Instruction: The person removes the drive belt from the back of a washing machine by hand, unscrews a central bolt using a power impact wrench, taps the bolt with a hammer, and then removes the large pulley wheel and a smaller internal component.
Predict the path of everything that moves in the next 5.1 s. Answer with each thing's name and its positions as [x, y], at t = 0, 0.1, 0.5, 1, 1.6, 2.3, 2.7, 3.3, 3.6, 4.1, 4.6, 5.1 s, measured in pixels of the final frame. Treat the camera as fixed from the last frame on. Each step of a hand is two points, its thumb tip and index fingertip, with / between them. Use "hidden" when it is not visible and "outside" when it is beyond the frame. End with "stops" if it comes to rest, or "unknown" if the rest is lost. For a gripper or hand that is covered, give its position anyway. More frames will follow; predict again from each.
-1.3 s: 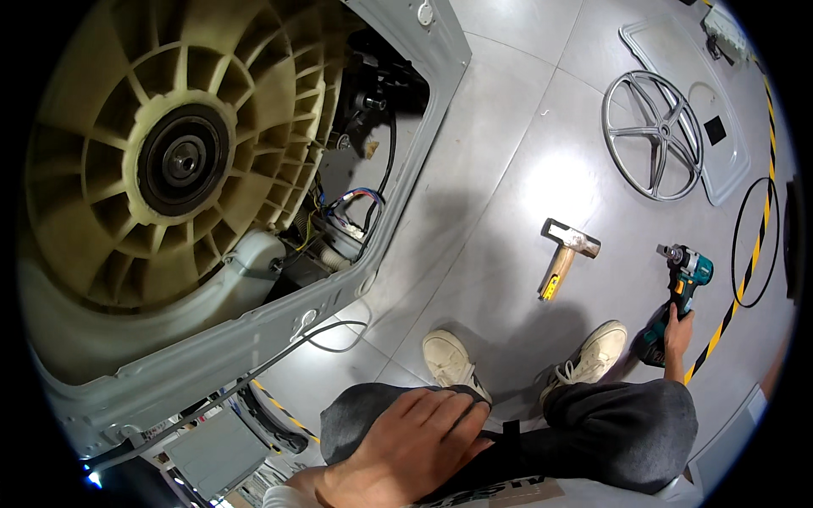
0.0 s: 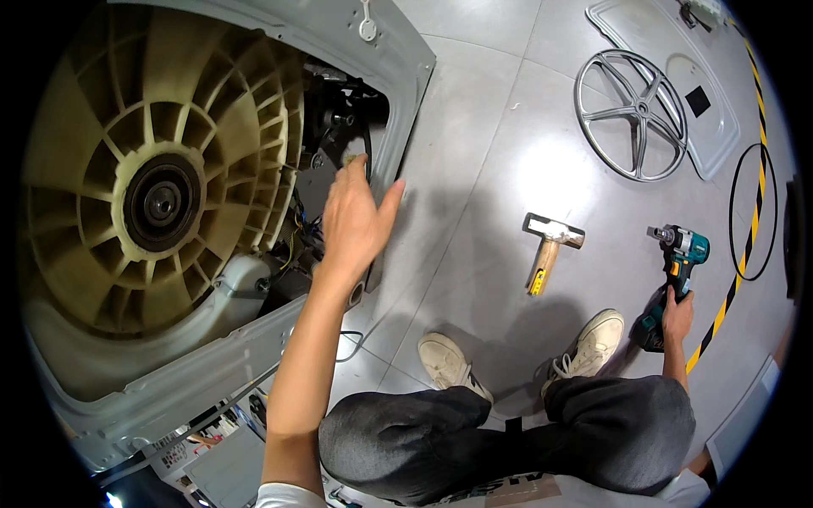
left hand: [390, 188]/[361, 164] [392, 174]/[368, 170] [379, 166]/[371, 178] [331, 128]/[343, 140] [321, 115]/[326, 110] [321, 116]/[326, 113] [322, 117]/[332, 114] [329, 121]/[341, 122] [338, 122]/[348, 122] [356, 150]/[361, 155] [310, 165]/[319, 166] [310, 165]/[316, 164]

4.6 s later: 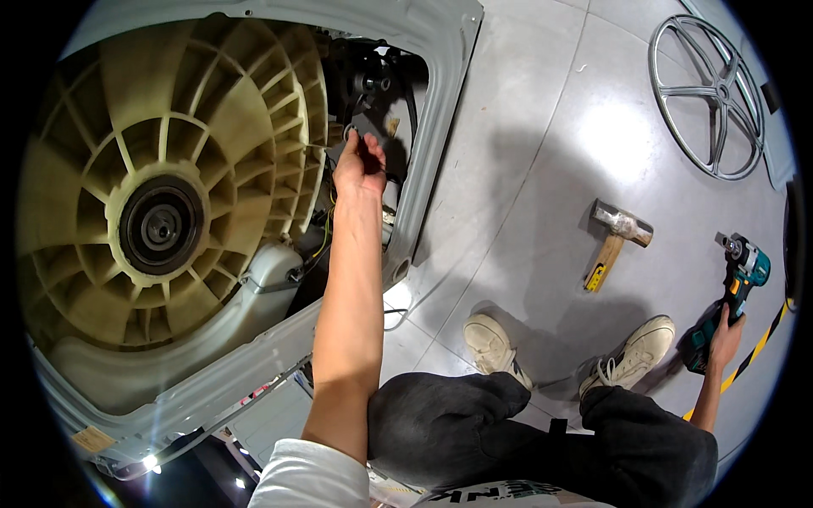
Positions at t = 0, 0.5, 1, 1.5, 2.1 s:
left hand: [347, 133]/[356, 133] [347, 133]/[353, 131] [346, 131]/[352, 130] [348, 129]/[358, 128] [381, 124]/[397, 128]

